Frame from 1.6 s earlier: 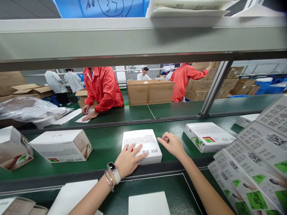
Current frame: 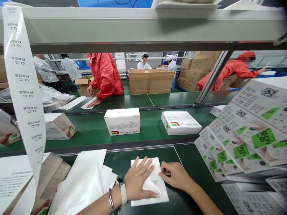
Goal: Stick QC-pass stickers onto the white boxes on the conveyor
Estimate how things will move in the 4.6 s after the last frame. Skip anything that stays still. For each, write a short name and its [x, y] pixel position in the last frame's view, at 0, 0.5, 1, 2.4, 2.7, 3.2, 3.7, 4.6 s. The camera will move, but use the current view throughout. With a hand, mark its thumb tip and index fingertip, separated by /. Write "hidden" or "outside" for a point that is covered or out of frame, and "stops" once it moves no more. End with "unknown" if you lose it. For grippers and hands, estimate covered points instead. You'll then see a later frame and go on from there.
white product box: [181, 122] [181, 122] [181, 122] [151, 121] [147, 122] [140, 123] [135, 122] [75, 126]
clear QC-pass sticker: [157, 174] [158, 179] [170, 126] hidden hidden hidden hidden hidden
left hand: [156, 201]/[156, 166] [156, 198]/[156, 165] [156, 162]/[158, 144] [150, 135]/[157, 127] [142, 134]/[151, 132] [130, 118]/[130, 116] [123, 121]/[117, 113] [144, 179]/[149, 166]
right hand: [161, 173]/[163, 174] [161, 177]/[167, 176] [173, 126]/[179, 128] [163, 120]/[166, 125] [162, 120]/[164, 126] [150, 119]/[148, 122] [155, 124]/[151, 126] [141, 197]/[146, 192]

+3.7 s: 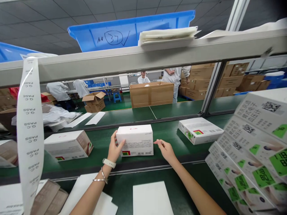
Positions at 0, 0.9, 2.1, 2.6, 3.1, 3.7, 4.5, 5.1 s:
white product box: [135, 140] [55, 163] stops
white product box: [200, 130] [200, 130] [200, 130] [200, 130] [200, 130] [200, 130] [137, 135] [133, 133]
clear QC-pass sticker: hidden outside hidden hidden [155, 195] [155, 141] hidden hidden
left hand: [124, 139]/[117, 131] [148, 214]/[154, 195] unknown
right hand: [158, 142]/[154, 143] outside unknown

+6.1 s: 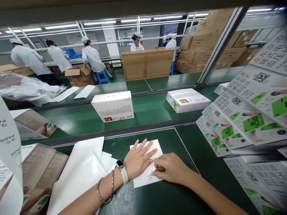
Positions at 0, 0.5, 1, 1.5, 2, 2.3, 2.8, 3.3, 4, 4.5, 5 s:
white product box: [188, 100] [188, 100] [188, 100] [188, 100] [188, 100] [188, 100] [188, 100] [188, 100] [134, 101] [128, 98] [96, 101]
clear QC-pass sticker: [150, 175] [154, 181] [159, 178] [156, 179] [158, 183] [161, 137] [155, 107] [146, 107] hidden hidden hidden
right hand: [157, 173]/[161, 171] [158, 182]/[164, 176] [160, 174]/[165, 170] [159, 179]/[164, 171] [161, 183]/[165, 173] [163, 136]/[168, 136] [156, 107]/[162, 106] [148, 108]/[153, 107] [149, 101]/[153, 105] [140, 102]/[139, 97] [153, 128]/[154, 129]

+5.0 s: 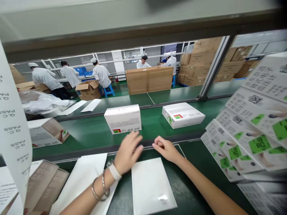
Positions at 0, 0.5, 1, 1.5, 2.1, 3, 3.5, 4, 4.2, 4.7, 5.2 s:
clear QC-pass sticker: [163, 201] [162, 201] [170, 214] [166, 122] [158, 120] hidden hidden hidden hidden hidden hidden
left hand: [138, 146]/[140, 136] [155, 180]/[161, 168] [155, 180]/[161, 169] [150, 148]/[156, 138] [153, 129]/[158, 121] [144, 171]/[142, 153] [144, 173]/[139, 169] [143, 173]/[143, 162] [141, 169]/[143, 160] [145, 168]/[147, 158] [142, 166]/[142, 162]
right hand: [156, 145]/[157, 146] [168, 195]/[171, 195] [172, 211]/[177, 202] [169, 121]/[174, 121] [160, 120]/[164, 120] [166, 141]/[166, 146] [167, 155]/[169, 162] [163, 167]/[167, 171] [160, 168]/[169, 173] [159, 169]/[169, 175] [158, 168]/[170, 175]

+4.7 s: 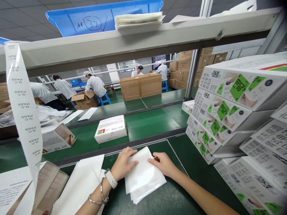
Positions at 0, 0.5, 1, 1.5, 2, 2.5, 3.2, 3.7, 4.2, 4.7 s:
full QC-pass sticker sheet: hidden [146, 190] [139, 173] [143, 165] [151, 179] [141, 163] stops
clear QC-pass sticker: hidden hidden hidden hidden hidden hidden [138, 177] [157, 125] [155, 122] [149, 123]
left hand: [138, 161]/[139, 152] [135, 159]/[135, 156] [127, 168]/[130, 177] [124, 180]/[134, 172] [129, 178]/[132, 167] [138, 188]/[134, 163] [138, 187]/[134, 162] [129, 166]/[129, 148] [147, 130]/[149, 121] [147, 130]/[150, 122]
right hand: [149, 160]/[158, 164] [148, 159]/[159, 164] [154, 149]/[154, 157] [149, 152]/[145, 152] [141, 166]/[140, 157] [141, 167]/[144, 167] [139, 175]/[145, 171] [159, 123]/[163, 126] [156, 120]/[161, 120] [152, 121]/[157, 120]

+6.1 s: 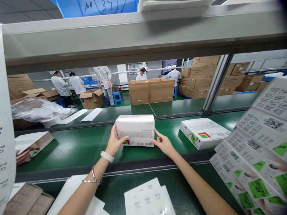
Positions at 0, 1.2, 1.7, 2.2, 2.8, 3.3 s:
white product box: [135, 130] [88, 139] stops
clear QC-pass sticker: hidden [148, 202] [148, 202] [147, 208] [170, 147] [160, 145]
right hand: [153, 140]/[153, 130] [153, 198]/[161, 201] [152, 197]/[157, 197] [151, 202]/[157, 204] [174, 144]/[181, 147] [162, 143]/[168, 144]

